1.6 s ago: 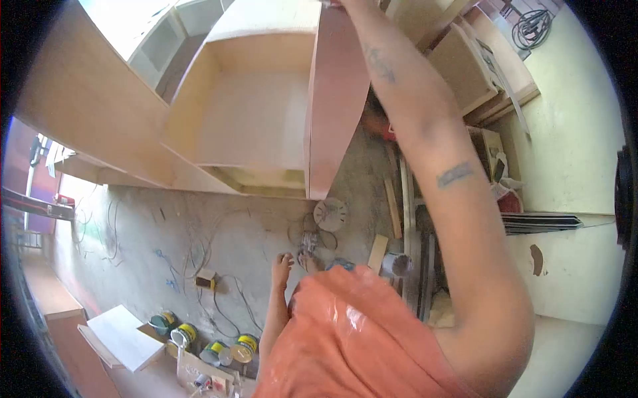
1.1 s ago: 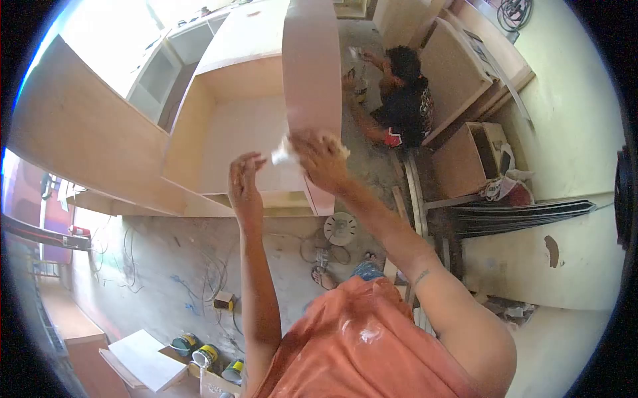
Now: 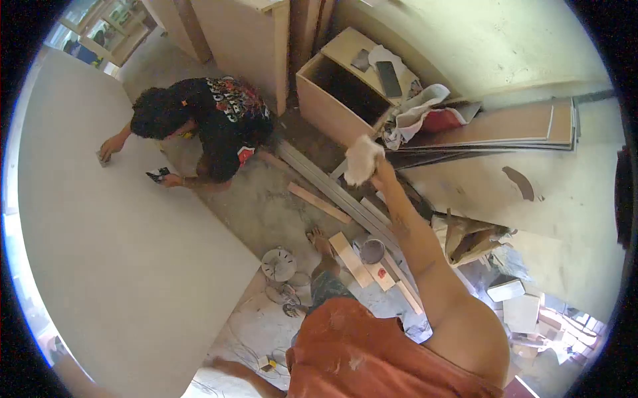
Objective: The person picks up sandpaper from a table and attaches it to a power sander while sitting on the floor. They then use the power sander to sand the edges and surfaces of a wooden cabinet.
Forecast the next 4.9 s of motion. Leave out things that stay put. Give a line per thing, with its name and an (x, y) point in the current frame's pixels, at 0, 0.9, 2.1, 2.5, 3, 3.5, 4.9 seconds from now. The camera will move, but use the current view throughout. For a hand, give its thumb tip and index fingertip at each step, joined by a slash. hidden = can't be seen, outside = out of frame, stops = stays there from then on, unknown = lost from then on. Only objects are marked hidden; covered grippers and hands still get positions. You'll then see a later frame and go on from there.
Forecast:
fresh olive-backed sandpaper sheet: hidden hidden hidden hidden outside (122, 387) (168, 395)
black sandpaper sheet: hidden hidden hidden hidden outside (122, 391) hidden
left hand: (226, 357)/(217, 354) (277, 340)/(279, 333) (266, 382)/(270, 374) (236, 391)/(239, 383) outside (123, 385)/(121, 385) (172, 394)/(171, 390)
right hand: (379, 153)/(370, 152) (347, 273)/(347, 273) (210, 380)/(215, 372) (215, 354)/(218, 348) (157, 374)/(161, 373) (183, 379)/(187, 377) (221, 379)/(224, 376)

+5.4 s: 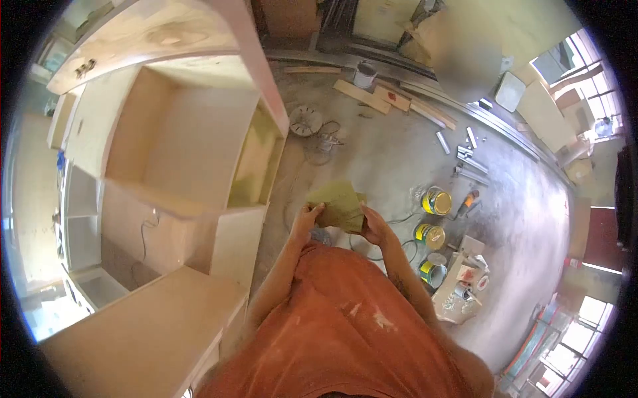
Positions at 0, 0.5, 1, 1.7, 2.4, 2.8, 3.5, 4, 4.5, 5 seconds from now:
orange and grey power sander: (327, 143) (327, 143) (327, 143) (322, 127) (328, 114) hidden hidden (323, 147) (326, 152) (329, 152)
fresh olive-backed sandpaper sheet: (336, 205) (399, 107) (371, 81) (331, 57) (329, 60) hidden hidden hidden (329, 60) (329, 60)
left hand: (320, 203)/(321, 202) (345, 53)/(341, 54) (260, 71)/(246, 67) (313, 122)/(305, 121) (281, 94)/(272, 100) (273, 95)/(266, 100) (277, 98)/(267, 105) (328, 138)/(321, 148) (326, 147)/(323, 159) (328, 141)/(325, 151)
right hand: (361, 203)/(348, 206) (409, 109)/(407, 109) (371, 74)/(370, 78) (336, 68)/(333, 64) (332, 65)/(330, 65) (314, 69)/(311, 69) (328, 121)/(328, 123) (326, 116)/(325, 120) (310, 114)/(313, 114) (319, 121)/(320, 124)

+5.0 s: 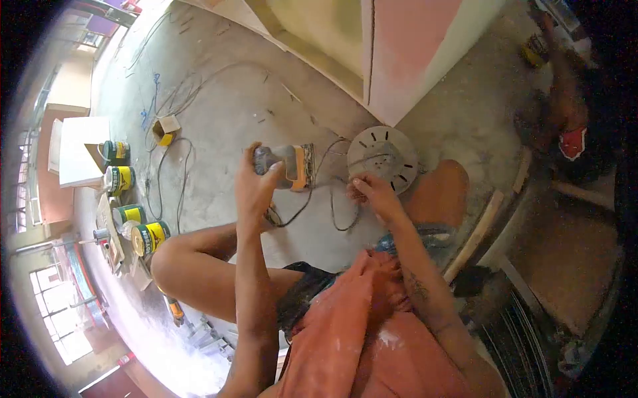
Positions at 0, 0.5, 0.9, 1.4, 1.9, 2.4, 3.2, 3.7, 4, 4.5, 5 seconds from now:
orange and grey power sander: (285, 166) (342, 183) (369, 183) (373, 192) (396, 201) (399, 201) (462, 214) (426, 232) (425, 224) (428, 228) (429, 228)
worn dusty sandpaper sheet: (311, 166) (350, 166) (376, 170) (378, 184) (404, 195) (411, 194) (471, 210) (432, 230) (429, 222) (434, 227) (434, 227)
left hand: (278, 164)/(261, 145) (308, 174)/(336, 170) (337, 164)/(364, 172) (366, 181)/(370, 170) (394, 198)/(399, 179) (400, 185)/(411, 173) (455, 194)/(469, 186) (423, 211)/(431, 205) (418, 211)/(422, 202) (423, 212)/(437, 204) (422, 208)/(439, 207)
right hand: (356, 181)/(352, 181) (355, 192)/(352, 175) (392, 179)/(375, 171) (414, 188)/(402, 175) (428, 209)/(418, 196) (434, 210)/(423, 194) (476, 232)/(478, 213) (440, 242)/(441, 224) (441, 237)/(442, 213) (441, 239)/(439, 215) (445, 237)/(446, 219)

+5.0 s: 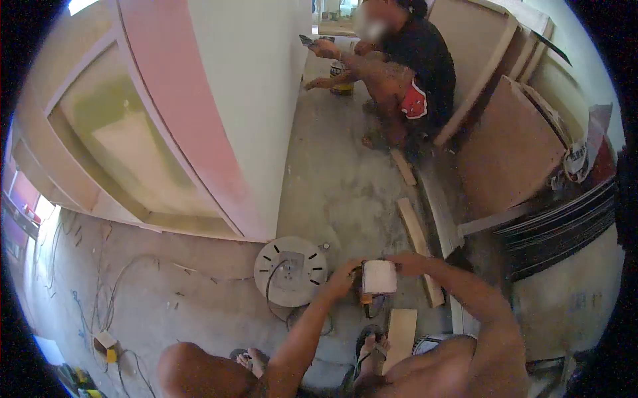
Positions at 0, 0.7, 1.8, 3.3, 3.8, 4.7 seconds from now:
orange and grey power sander: (377, 282) (372, 277) (371, 268) (373, 279) stops
worn dusty sandpaper sheet: (379, 276) (375, 270) (373, 255) (405, 191) (410, 262) (410, 262)
left hand: (353, 274)/(364, 260) (350, 282)/(346, 270) (364, 275)/(348, 260) (353, 295)/(352, 290) (373, 284)/(362, 270) (380, 278)/(377, 258)
right hand: (396, 273)/(382, 261) (384, 268)/(381, 258) (381, 279)/(386, 263) (425, 196)/(428, 199) (450, 229)/(455, 224) (462, 258)/(460, 240)

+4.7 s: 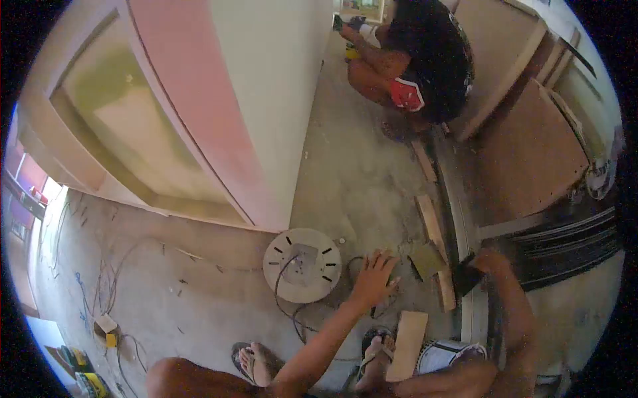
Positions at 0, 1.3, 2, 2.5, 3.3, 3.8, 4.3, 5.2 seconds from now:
fresh olive-backed sandpaper sheet: (467, 275) (400, 231) (394, 232) stops
left hand: (396, 279)/(394, 258) (385, 247)/(377, 234) (378, 250)/(375, 243) (375, 250)/(375, 245) (376, 253)/(376, 247) (374, 255)/(374, 247) (373, 255)/(374, 247) (366, 256)/(368, 248)
right hand: (478, 264)/(478, 245) (410, 255)/(411, 244) (418, 267)/(413, 261) (423, 268)/(413, 263) (414, 259)/(413, 257) (417, 260)/(415, 260) (416, 259)/(414, 259) (411, 263)/(412, 264)

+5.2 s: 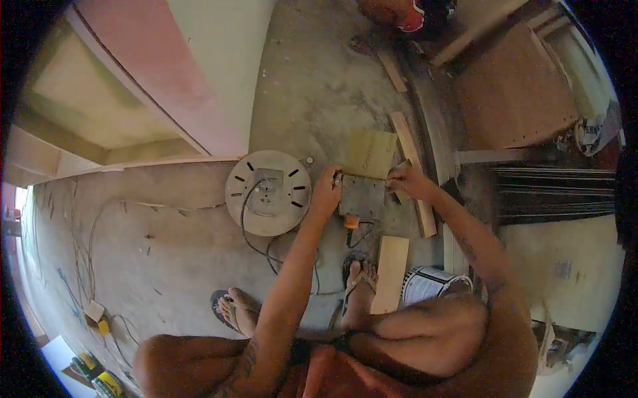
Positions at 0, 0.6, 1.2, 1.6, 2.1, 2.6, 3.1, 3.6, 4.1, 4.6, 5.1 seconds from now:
right hand: (388, 184)/(389, 185) (390, 183)/(391, 183) (388, 184)/(387, 185) (388, 185)/(386, 185) (387, 186)/(384, 187) (388, 187)/(387, 187) (387, 190)/(387, 188) (387, 192)/(386, 188) (383, 197)/(387, 191) stops

